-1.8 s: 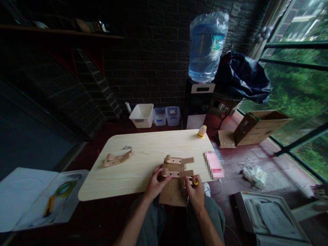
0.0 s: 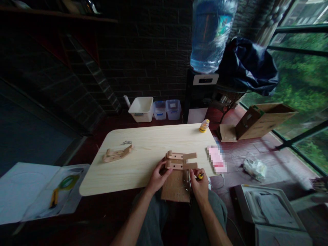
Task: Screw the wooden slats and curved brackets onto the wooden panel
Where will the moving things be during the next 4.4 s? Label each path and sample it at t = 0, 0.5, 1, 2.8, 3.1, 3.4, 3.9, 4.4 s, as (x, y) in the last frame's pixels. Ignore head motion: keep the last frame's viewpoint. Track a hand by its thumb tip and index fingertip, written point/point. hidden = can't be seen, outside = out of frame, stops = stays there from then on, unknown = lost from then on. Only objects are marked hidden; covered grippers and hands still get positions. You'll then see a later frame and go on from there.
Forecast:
yellow and black screwdriver: (200, 177) (199, 176) (201, 177) (203, 169) (205, 169) (204, 173) (207, 177) (211, 180)
small metal screw: hidden hidden hidden hidden (124, 137) (146, 129) (172, 148) (178, 168)
right hand: (191, 171)/(197, 177) (191, 171)/(197, 177) (194, 173)/(199, 178) (197, 165)/(200, 169) (199, 166)/(202, 169) (198, 170)/(200, 172) (201, 173)/(202, 175) (204, 175)/(205, 178)

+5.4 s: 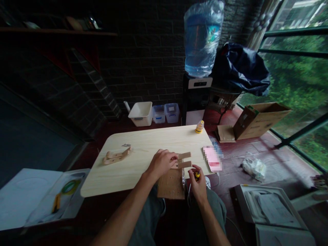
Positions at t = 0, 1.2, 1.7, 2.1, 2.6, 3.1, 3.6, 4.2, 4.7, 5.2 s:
yellow and black screwdriver: (197, 176) (195, 171) (203, 170) (197, 171) (197, 171) (196, 171) (197, 171) (196, 171) (196, 166) (181, 165)
curved wooden bracket: (173, 165) (172, 164) (176, 158) (173, 164) (174, 166) hidden hidden hidden hidden hidden
flat wooden slat: (185, 165) (185, 164) (191, 162) (185, 165) (185, 165) (186, 165) (186, 164) (186, 164) (184, 165) hidden
small metal screw: hidden (174, 150) (167, 142) (176, 154) hidden hidden hidden hidden hidden hidden
left hand: (176, 161)/(179, 160) (173, 151)/(172, 151) (166, 142)/(166, 141) (175, 155)/(176, 154) (178, 165)/(180, 164) (178, 166)/(179, 165) (178, 166)/(179, 166) (178, 166)/(180, 166) (177, 165)/(179, 164) (174, 165)/(176, 163)
right hand: (191, 171)/(192, 166) (189, 169)/(191, 161) (195, 165)/(197, 160) (189, 168)/(191, 162) (189, 168)/(191, 162) (189, 168)/(191, 161) (189, 167)/(191, 161) (188, 168)/(192, 159) (190, 162)/(188, 161) (179, 165)/(178, 163)

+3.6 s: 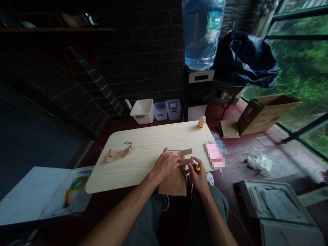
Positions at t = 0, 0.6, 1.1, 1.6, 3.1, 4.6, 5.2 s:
yellow and black screwdriver: (197, 168) (197, 168) (197, 163) (181, 162) (180, 160) (179, 161) (181, 158)
left hand: (178, 163)/(179, 164) (178, 163)/(180, 163) (177, 162)/(179, 162) (174, 162)/(176, 160) (172, 169)/(175, 162) stops
right hand: (190, 165)/(191, 158) (189, 165)/(192, 156) (190, 159)/(188, 158) (179, 162)/(178, 160) (177, 163)/(177, 162) (179, 162)/(181, 162) (180, 160)/(181, 159)

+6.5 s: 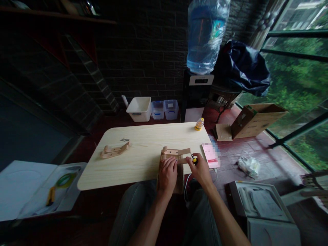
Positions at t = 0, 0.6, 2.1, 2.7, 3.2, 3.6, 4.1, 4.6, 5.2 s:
yellow and black screwdriver: (194, 159) (184, 155) (179, 155) stops
right hand: (188, 158)/(191, 157) (184, 158)/(182, 155) (178, 158)/(177, 158) (178, 158)/(177, 157) stops

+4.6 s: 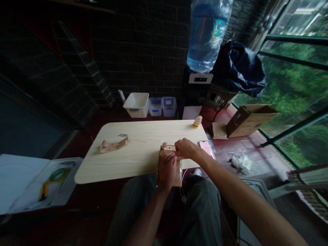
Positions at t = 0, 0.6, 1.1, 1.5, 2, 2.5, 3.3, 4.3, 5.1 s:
right hand: (176, 152)/(177, 150) (176, 153)/(177, 150) (176, 153)/(176, 149) (176, 153)/(177, 150) (176, 153)/(176, 149) (177, 153)/(177, 149) (175, 153)/(176, 147) (179, 149)/(180, 143) (198, 116)/(191, 114)

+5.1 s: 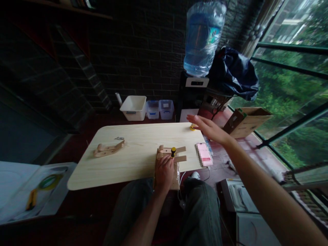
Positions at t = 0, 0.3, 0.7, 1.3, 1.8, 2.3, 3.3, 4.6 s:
right hand: (194, 119)/(188, 117) (177, 153)/(173, 140) (175, 155)/(175, 154) (176, 155)/(176, 151) (174, 156)/(175, 152) (172, 156)/(174, 151) stops

